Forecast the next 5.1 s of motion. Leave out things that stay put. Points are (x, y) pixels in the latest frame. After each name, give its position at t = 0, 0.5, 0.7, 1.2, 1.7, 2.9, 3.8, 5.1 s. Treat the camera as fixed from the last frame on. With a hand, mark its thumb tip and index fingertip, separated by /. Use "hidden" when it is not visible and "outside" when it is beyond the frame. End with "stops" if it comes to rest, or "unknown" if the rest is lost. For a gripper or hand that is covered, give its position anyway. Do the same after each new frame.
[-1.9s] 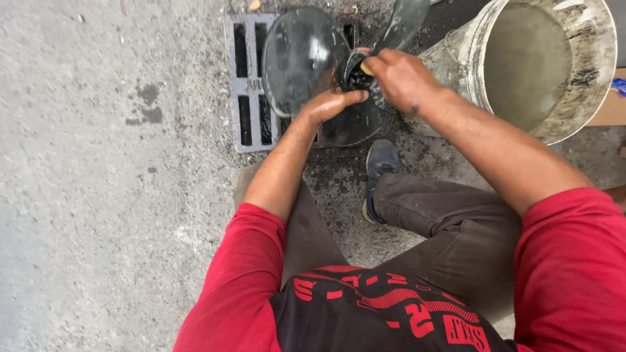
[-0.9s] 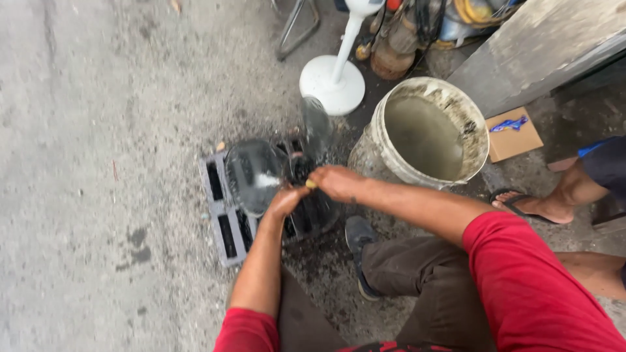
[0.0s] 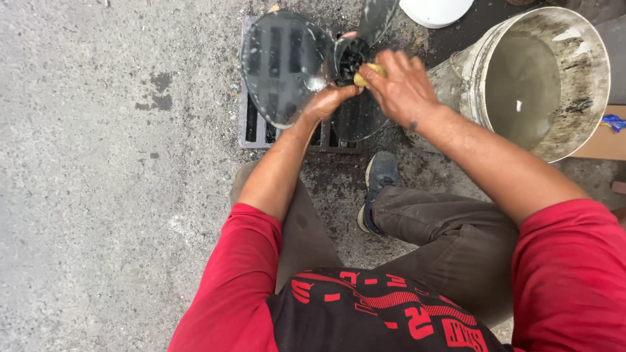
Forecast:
translucent gray three-blade fan propeller: (349, 61) (352, 62) (356, 69) (346, 59) (346, 45) (360, 51) (325, 36) (334, 38)
yellow sponge: (369, 75) (366, 89) (366, 98) (356, 81) (351, 77) (370, 82) (365, 61) (377, 77)
left hand: (365, 88)/(358, 71) (366, 91)/(362, 69) (373, 98)/(366, 48) (360, 90)/(364, 68) (335, 90)/(353, 50) (325, 59)/(342, 49) (326, 42)/(362, 48) (347, 58)/(338, 62)
right hand: (370, 90)/(360, 69) (373, 102)/(353, 79) (369, 103)/(359, 95) (365, 89)/(352, 70) (360, 90)/(347, 84) (371, 85)/(366, 75) (357, 82)/(354, 58) (361, 88)/(365, 80)

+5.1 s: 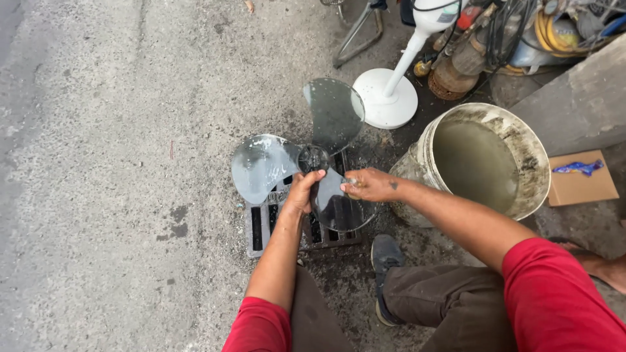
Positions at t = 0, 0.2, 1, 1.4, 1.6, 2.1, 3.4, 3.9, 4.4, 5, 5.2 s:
translucent gray three-blade fan propeller: (312, 160) (305, 161) (288, 165) (269, 164) (299, 167) (337, 183) (283, 169) (283, 176) (300, 178) (294, 178) (305, 179)
yellow sponge: (352, 182) (356, 183) (366, 171) (350, 198) (386, 145) (303, 172) (328, 168) (321, 221) hidden hidden hidden
left hand: (325, 172)/(320, 177) (315, 172)/(314, 171) (302, 171)/(301, 164) (283, 166)/(288, 158) (310, 177)/(308, 181) (349, 208)/(349, 206) (297, 170)/(312, 161) (299, 169)/(304, 168) (308, 177)/(309, 175) (301, 179)/(297, 179) (315, 177)/(309, 186)
right hand: (340, 193)/(343, 185) (345, 187)/(351, 192) (370, 161)/(363, 162) (348, 186)/(345, 191) (386, 143)/(382, 142) (329, 171)/(309, 151) (335, 181)/(328, 158) (338, 219)/(319, 211) unknown

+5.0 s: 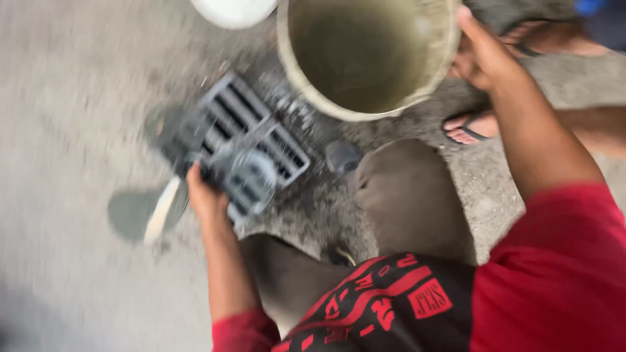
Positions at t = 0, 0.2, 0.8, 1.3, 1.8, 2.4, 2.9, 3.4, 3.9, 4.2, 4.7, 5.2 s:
translucent gray three-blade fan propeller: (194, 168) (203, 163) (219, 195) (217, 184) (224, 159) (210, 166) (215, 163) (205, 172) (193, 173) (197, 168) (220, 160) (231, 179)
dirty white plastic bucket: (368, 47) (372, 40) (323, 37) (286, 31) stops
left hand: (200, 165)/(200, 163) (209, 158)/(215, 162) (224, 192)/(233, 195) (238, 198)/(215, 190) (227, 180)/(212, 162) (211, 188)/(196, 163) (233, 171)/(196, 171) (223, 170)/(199, 176) (202, 160)/(214, 168) (196, 159)/(212, 160) (215, 158)/(235, 161) (239, 186)/(248, 189)
right hand: (461, 15)/(447, 26) (428, 80)/(447, 67) (338, 135)/(331, 143) (345, 19)/(360, 34) (248, 54)/(252, 59) (212, 106)/(212, 109) (211, 111)/(224, 136) (311, 22)/(311, 47) (288, 68)/(290, 69) (287, 82)/(285, 113) (335, 37)/(328, 43) (245, 135)/(243, 137)

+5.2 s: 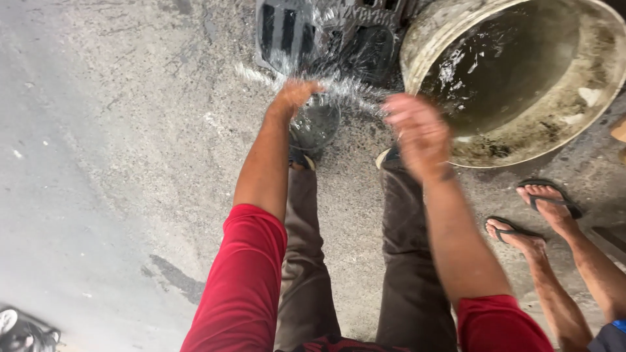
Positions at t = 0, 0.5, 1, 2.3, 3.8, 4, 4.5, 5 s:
translucent gray three-blade fan propeller: (318, 70) (313, 87) (336, 83) (335, 64) (317, 89) (327, 83) (347, 38) (320, 50)
left hand: (322, 91)/(318, 87) (327, 81)/(315, 94) (338, 103)/(346, 98) (320, 81)/(332, 84) (321, 96)/(306, 99) (326, 89)/(316, 90) (350, 55)/(343, 59) (334, 63)/(335, 60)
right hand: (395, 116)/(389, 108) (403, 130)/(402, 132) (430, 125)/(436, 113) (387, 110)/(389, 124) outside/(603, 6) (541, 101)/(523, 95) (441, 86)/(436, 74) (431, 101)/(361, 116)

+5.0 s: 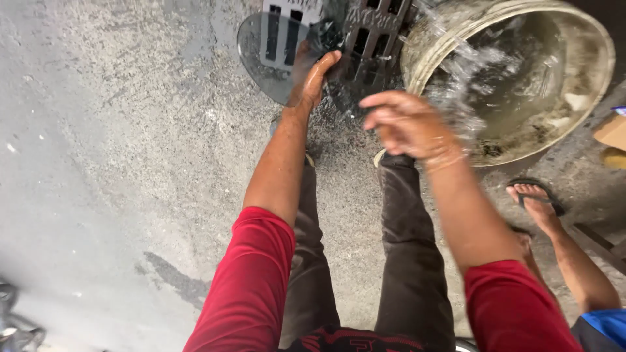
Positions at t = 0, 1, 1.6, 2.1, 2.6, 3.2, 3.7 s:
translucent gray three-blade fan propeller: (326, 41) (313, 53) (315, 52) (229, 54) outside hidden hidden
left hand: (339, 54)/(340, 52) (292, 43)/(330, 58) (339, 80)/(341, 67) (260, 50)/(257, 49) outside unknown
right hand: (435, 91)/(368, 104) (339, 154)/(323, 131) (437, 100)/(427, 110) (430, 154)/(439, 156) (523, 345)/(527, 318) outside unknown

